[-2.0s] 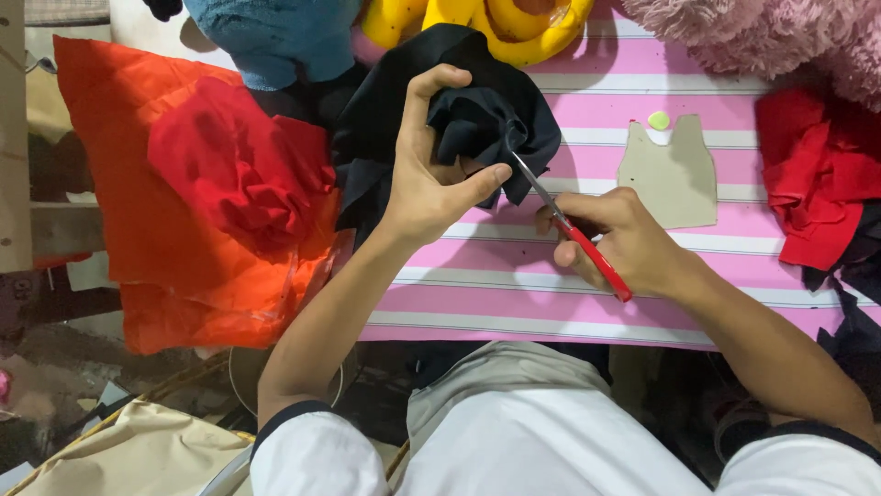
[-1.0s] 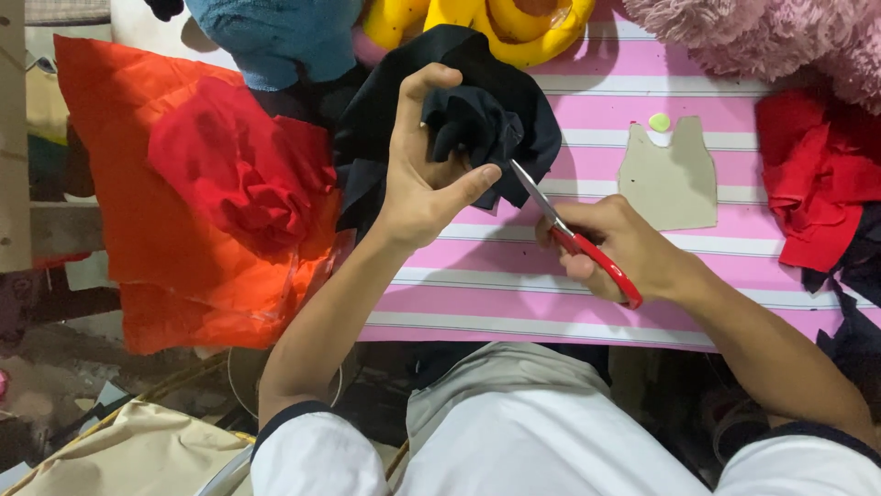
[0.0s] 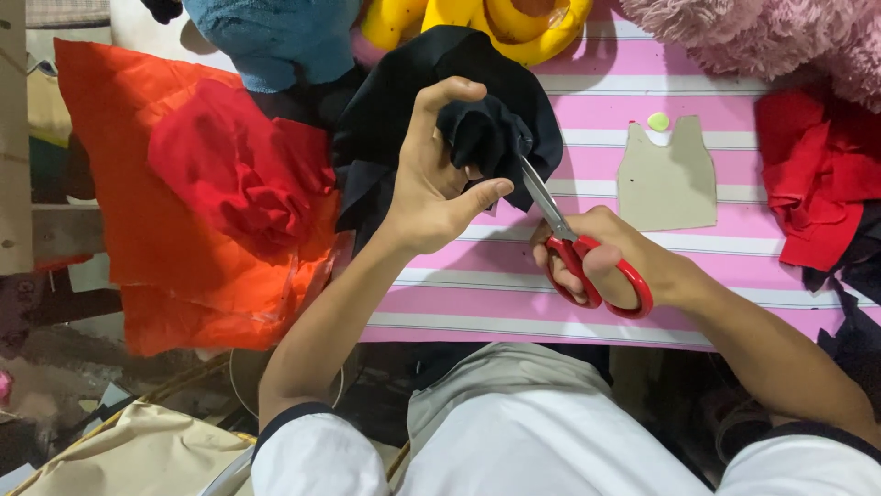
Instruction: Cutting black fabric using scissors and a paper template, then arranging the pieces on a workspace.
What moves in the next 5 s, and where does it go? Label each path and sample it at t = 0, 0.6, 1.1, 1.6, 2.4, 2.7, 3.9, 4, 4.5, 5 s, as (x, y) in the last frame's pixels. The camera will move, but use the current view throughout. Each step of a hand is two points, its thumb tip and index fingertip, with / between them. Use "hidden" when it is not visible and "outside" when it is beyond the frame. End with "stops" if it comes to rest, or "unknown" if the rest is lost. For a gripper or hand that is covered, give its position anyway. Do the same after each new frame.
red-handled scissors: (575, 247) (572, 244) (567, 243) (567, 241) (571, 243) (571, 244) (572, 237) (572, 235) (569, 223) (571, 220)
large black fabric: (454, 118) (456, 122) (452, 120) (452, 122) (454, 122) (452, 121) (439, 105) (437, 105) (441, 102) (445, 104)
left hand: (513, 181)/(476, 98) (516, 182)/(485, 104) (519, 183)/(491, 108) (521, 181)/(496, 112) (509, 175)/(480, 101) (508, 183)/(480, 106) (516, 187)/(497, 115) (518, 187)/(502, 115) (492, 152)/(444, 170) (487, 153)/(418, 159)
right hand: (616, 247)/(549, 274) (566, 262)/(549, 264) (575, 250)/(543, 265) (572, 249)/(541, 262) (590, 255)/(548, 266) (590, 253)/(548, 269) (587, 244)/(542, 267) (582, 242)/(546, 263) (540, 234)/(566, 211) (541, 242)/(551, 209)

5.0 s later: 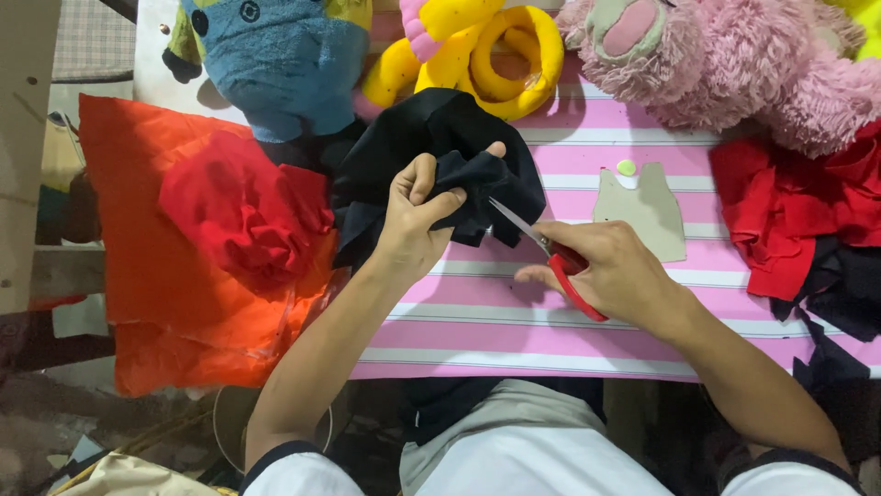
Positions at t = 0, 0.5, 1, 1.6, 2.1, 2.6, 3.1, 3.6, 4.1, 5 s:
red-handled scissors: (553, 254) (565, 241) (559, 231) (589, 213) (595, 233) (592, 234) (593, 228) (599, 213) (591, 233) (575, 256)
large black fabric: (438, 152) (443, 150) (437, 152) (440, 162) (448, 166) (440, 164) (437, 175) (434, 169) stops
left hand: (475, 194)/(414, 199) (467, 187)/(413, 185) (490, 217)/(440, 206) (462, 219)/(496, 145) (497, 218)/(497, 222) (501, 223)/(509, 191) (512, 249)/(517, 244) (508, 226)/(511, 169) (506, 233)/(522, 208) (492, 248)/(517, 188)
right hand: (526, 274)/(534, 244) (530, 244)/(533, 226) (532, 236)/(526, 205) (575, 191)/(574, 194) (585, 216)/(574, 216) (582, 222)/(570, 221) (565, 213)/(570, 211) (572, 191)/(574, 190) (552, 215)/(556, 201) (547, 293)/(594, 253)

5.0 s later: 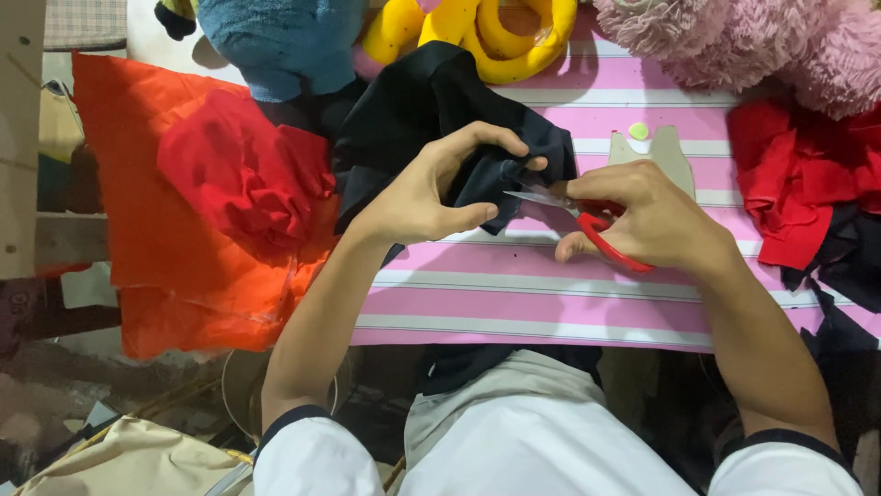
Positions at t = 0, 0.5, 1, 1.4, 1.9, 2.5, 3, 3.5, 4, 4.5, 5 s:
left hand: (496, 209)/(524, 144) (499, 217)/(535, 153) (498, 215)/(533, 150) (496, 212)/(531, 147) (505, 183)/(526, 129) (512, 190)/(518, 114) (506, 187)/(510, 106) (520, 192)/(510, 104) (520, 174)/(527, 101) (522, 179)/(518, 96) (516, 187)/(516, 101)
right hand: (552, 258)/(602, 217) (558, 252)/(554, 218) (559, 253)/(558, 219) (558, 254)/(552, 215) (552, 251)/(584, 233) (546, 252)/(561, 219) (548, 255)/(558, 219) (551, 268)/(563, 229) (546, 247)/(547, 223) (538, 247)/(545, 225) (528, 246)/(546, 220)

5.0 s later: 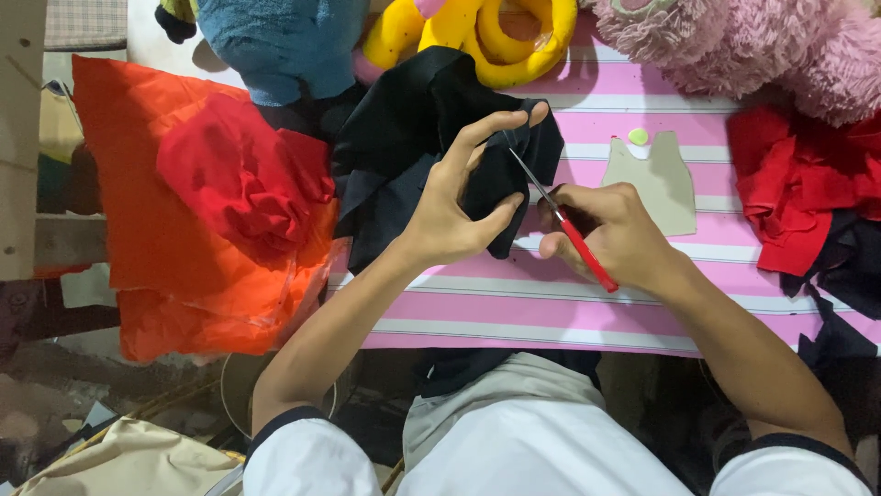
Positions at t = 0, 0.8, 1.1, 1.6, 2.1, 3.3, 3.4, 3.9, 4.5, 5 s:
left hand: (515, 193)/(515, 109) (525, 192)/(522, 107) (527, 189)/(522, 103) (522, 188)/(513, 99) (520, 193)/(509, 97) (493, 158)/(511, 126) (498, 157)/(508, 128) (505, 161)/(500, 160) (513, 171)/(501, 119) (522, 189)/(508, 117)
right hand: (527, 252)/(545, 226) (529, 250)/(541, 231) (530, 246)/(540, 230) (536, 242)/(546, 231) (539, 251)/(549, 232) (540, 227)/(553, 231) (539, 227)/(552, 231) (538, 224)/(551, 231) (540, 221)/(551, 228) (534, 249)/(562, 232)

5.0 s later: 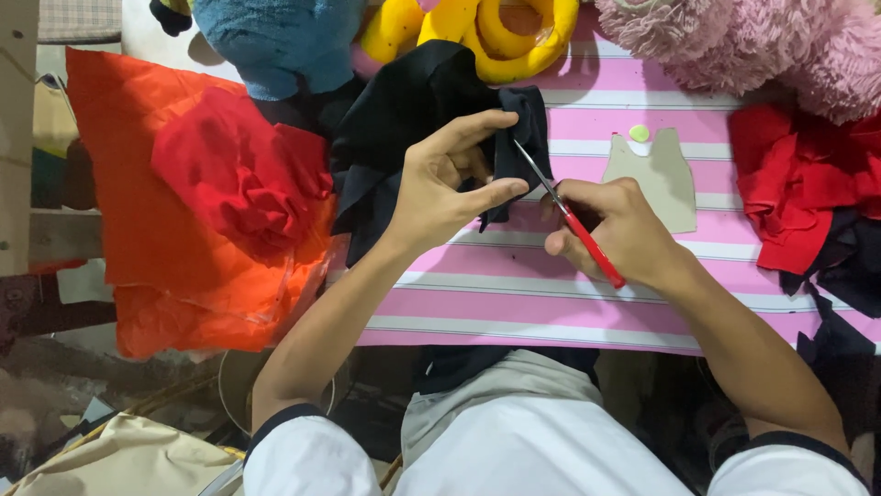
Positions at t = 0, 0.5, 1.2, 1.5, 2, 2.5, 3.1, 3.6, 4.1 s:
red-handled scissors: (569, 216) (574, 214) (570, 218) (570, 217) (569, 216) (569, 216) (573, 217) (603, 182) (591, 197)
large black fabric: (424, 118) (425, 118) (425, 119) (425, 119) (425, 120) (424, 121) (423, 121) (423, 143) (423, 143)
small black fabric piece: hidden hidden hidden hidden hidden hidden hidden (460, 171) (491, 199)
left hand: (523, 186)/(509, 113) (522, 189)/(507, 122) (522, 195)/(514, 123) (528, 203)/(520, 121) (530, 204)/(519, 117) (530, 210)/(521, 123) (525, 200)/(520, 113) (490, 163)/(497, 137) (517, 209)/(518, 198)
right hand: (534, 247)/(562, 230) (542, 223)/(556, 227) (539, 234)/(555, 234) (541, 225)/(552, 233) (535, 227)/(556, 234) (536, 240)/(556, 232) (534, 240)/(565, 218) (576, 211)/(620, 161) (587, 199)/(597, 167)

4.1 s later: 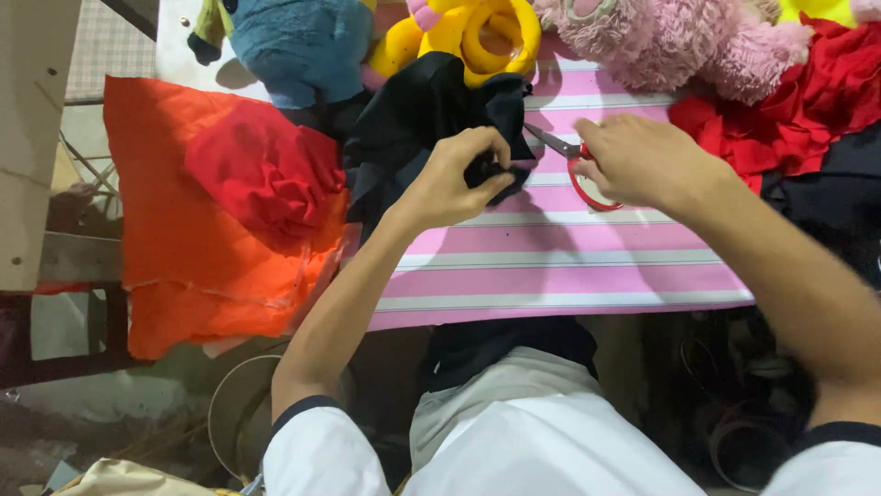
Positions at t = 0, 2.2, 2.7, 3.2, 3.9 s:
red-handled scissors: (578, 160) (623, 172) stops
large black fabric: (420, 121) (420, 121) (420, 121) (483, 137) (505, 146)
small black fabric piece: (485, 168) (688, 148) stops
left hand: (510, 177)/(510, 165) (495, 154)/(506, 149) (492, 142)/(507, 143) (495, 131)/(495, 86) (490, 129)/(479, 132)

